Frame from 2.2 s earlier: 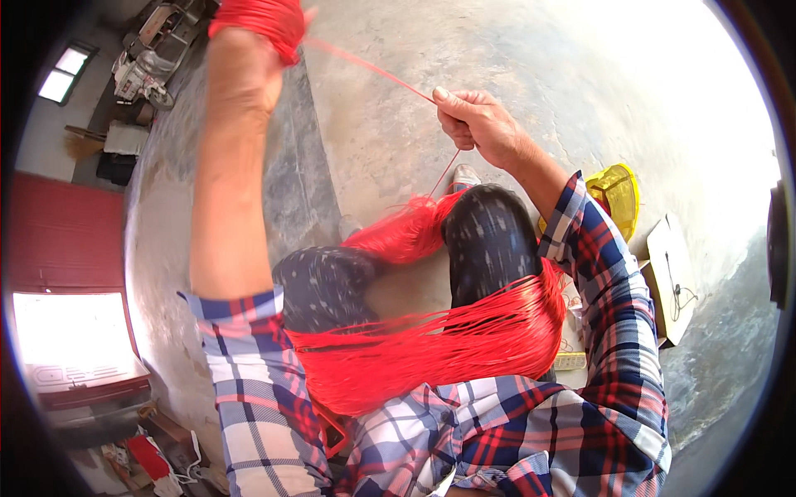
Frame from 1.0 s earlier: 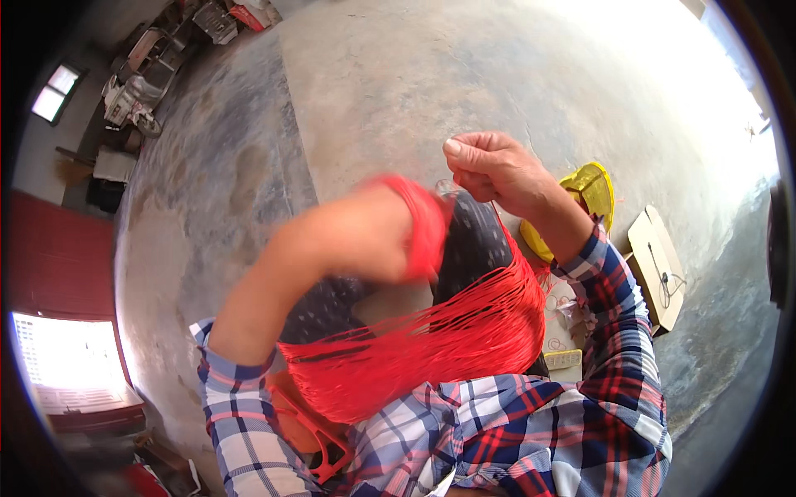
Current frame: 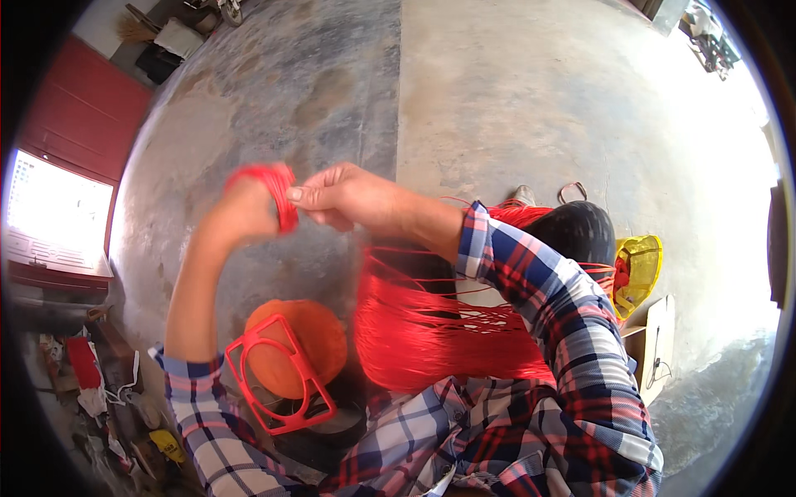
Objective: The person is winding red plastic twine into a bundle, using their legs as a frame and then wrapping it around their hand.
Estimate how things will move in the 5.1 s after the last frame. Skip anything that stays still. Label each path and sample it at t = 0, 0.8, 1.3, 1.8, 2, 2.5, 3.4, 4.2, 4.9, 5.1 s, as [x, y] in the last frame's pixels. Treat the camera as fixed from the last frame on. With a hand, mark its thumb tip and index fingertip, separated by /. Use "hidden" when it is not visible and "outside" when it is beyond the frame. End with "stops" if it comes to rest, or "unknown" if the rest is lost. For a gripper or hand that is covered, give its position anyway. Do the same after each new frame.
small wound bundle of red twine: [270, 193] [212, 115] [108, 117] [226, 156] [259, 186] [268, 210] [415, 147] [328, 48] [388, 59] [375, 87]
large looped skein of red twine: [435, 348] [435, 348] [427, 355] [440, 356] [462, 358] stops
left hand: [279, 191]/[286, 147] [208, 88]/[217, 83] [110, 96]/[113, 98] [217, 134]/[230, 119] [246, 163]/[267, 136] [245, 192]/[281, 156] [414, 172]/[410, 168] [342, 44]/[334, 38] [354, 17]/outside [349, 39]/[393, 23]
right hand: [289, 191]/[321, 216] [397, 291]/[388, 251] [392, 367]/[377, 347] [414, 336]/[401, 318] [410, 258]/[400, 242] [404, 197]/[405, 188] [514, 77]/[530, 100] [592, 84]/[602, 102] [568, 109]/[564, 125] [558, 138]/[551, 146]

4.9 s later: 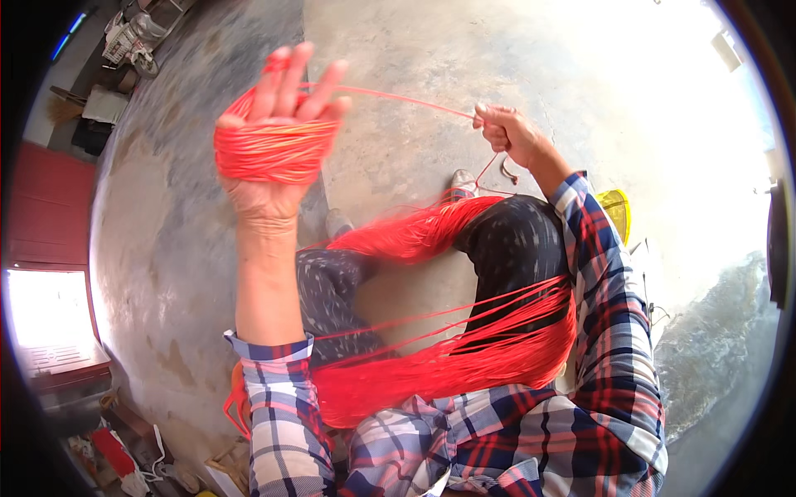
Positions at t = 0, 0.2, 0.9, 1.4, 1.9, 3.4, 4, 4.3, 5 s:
small wound bundle of red twine: [274, 147] [279, 158] [219, 183] [188, 212] [202, 192] [352, 129] [420, 242] [364, 321] [305, 322]
left hand: [232, 121]/[296, 59] [241, 127]/[283, 84] [178, 159]/[215, 99] [142, 200]/[171, 113] [160, 175]/[180, 120] [357, 150]/[364, 106] [421, 299]/[442, 255] [371, 357]/[394, 316] [327, 334]/[351, 306]
right hand: [479, 108]/[479, 124] [475, 138]/[471, 147] [459, 193]/[453, 194] [466, 227]/[452, 228] [613, 76]/[622, 86] [610, 123]/[615, 150] [604, 163]/[610, 181] [536, 206]/[542, 217] [548, 225]/[551, 240]

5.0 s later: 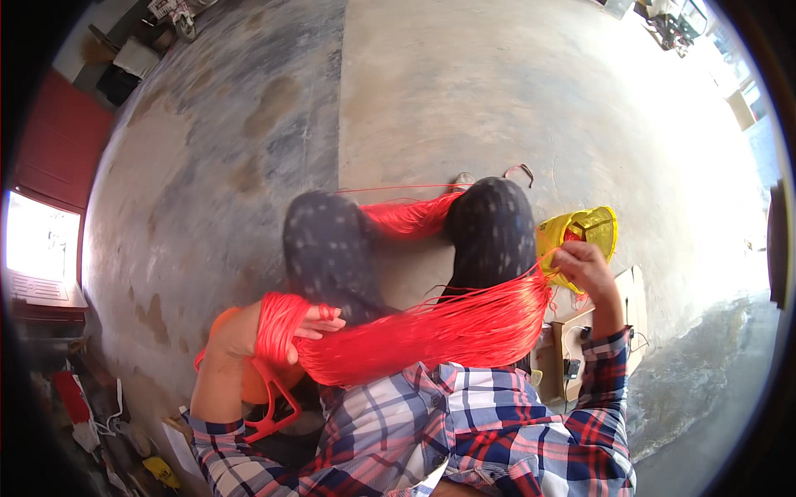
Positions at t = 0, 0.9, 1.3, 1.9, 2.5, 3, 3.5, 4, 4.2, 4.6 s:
small wound bundle of red twine: [281, 328] [183, 159] [311, 353] [206, 196] [129, 310] [126, 286] [175, 284] [184, 293] [215, 277] [193, 255]
left hand: [306, 346]/[334, 313] [188, 164]/[168, 97] [373, 362]/[418, 246] [224, 205]/[210, 136] [99, 296]/[140, 220] [99, 276]/[117, 250] [161, 259]/[187, 222] [225, 291]/[242, 209] [233, 273]/[249, 223] [203, 225]/[227, 155]
right hand: [556, 255]/[556, 270] [573, 275]/[567, 280] [533, 171]/[525, 196] [356, 260]/[382, 285] [486, 243]/[488, 253] [635, 181]/[638, 197] [565, 152]/[567, 145] [287, 288]/[280, 297] [265, 162]/[289, 194] [243, 179]/[264, 195]

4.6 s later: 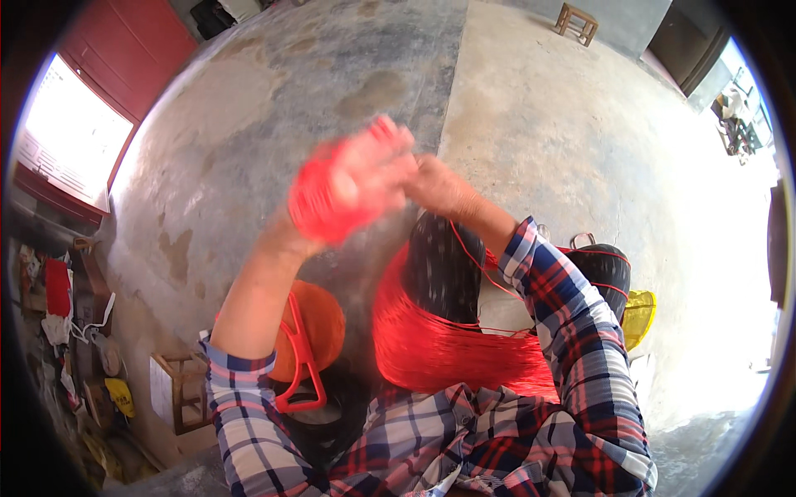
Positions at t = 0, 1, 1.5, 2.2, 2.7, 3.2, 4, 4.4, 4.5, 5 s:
small wound bundle of red twine: [328, 199] outside [760, 250] [730, 284] hidden hidden [726, 280] [651, 179] [713, 269] [711, 77]
left hand: [365, 177]/[384, 135] outside [764, 272]/[765, 245] [723, 321]/[725, 301] unknown
right hand: [385, 160]/[392, 181] [639, 118]/[639, 143] [699, 144]/[692, 159] [754, 233]/[741, 245] [696, 259]/[681, 280] [689, 210]/[679, 227] [710, 224]/[700, 235] [717, 224]/[706, 230] [755, 240]/[745, 240] [648, 231]/[638, 245]

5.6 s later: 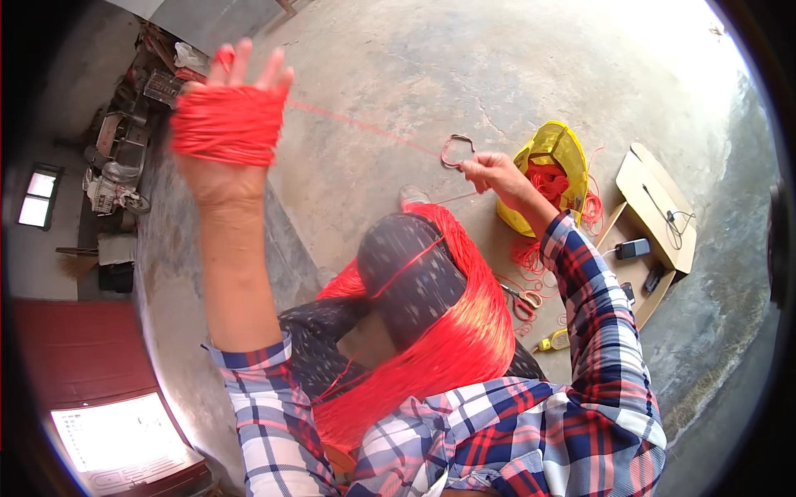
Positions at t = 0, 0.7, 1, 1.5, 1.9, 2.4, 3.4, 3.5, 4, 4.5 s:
small wound bundle of red twine: [228, 124] [243, 123] [372, 180] [322, 180] [276, 154] [162, 165] [234, 116] [243, 112] [328, 183] [291, 168]
left hand: [202, 78]/[233, 44] [198, 68]/[264, 13] [410, 207]/[418, 156] [320, 146]/[370, 102] [237, 101]/[312, 29] [144, 134]/[159, 109] [213, 76]/[240, 54] [219, 72]/[250, 46] [355, 202]/[359, 165] [277, 115]/[330, 65]
right hand: [463, 163]/[468, 179] [467, 165]/[472, 183] [488, 68]/[491, 94] [479, 164]/[480, 172] [554, 68]/[552, 80] [418, 207]/[434, 215] [546, 20]/[550, 27] [578, 7]/[583, 17] [518, 56]/[518, 79] [545, 122]/[541, 130]

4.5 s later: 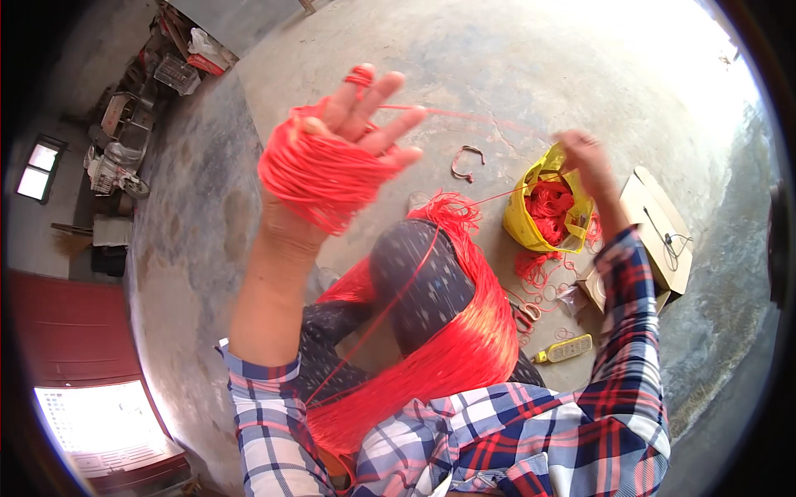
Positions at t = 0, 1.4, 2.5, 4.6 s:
small wound bundle of red twine: [323, 171] [262, 265] [227, 260] [460, 220]
left hand: [318, 112]/[370, 60] [247, 222]/[287, 167] [262, 244]/[263, 220] [431, 216]/[458, 183]
right hand: [561, 135]/[555, 141] [503, 191]/[514, 188] [309, 292]/[347, 307] [454, 100]/[472, 132]

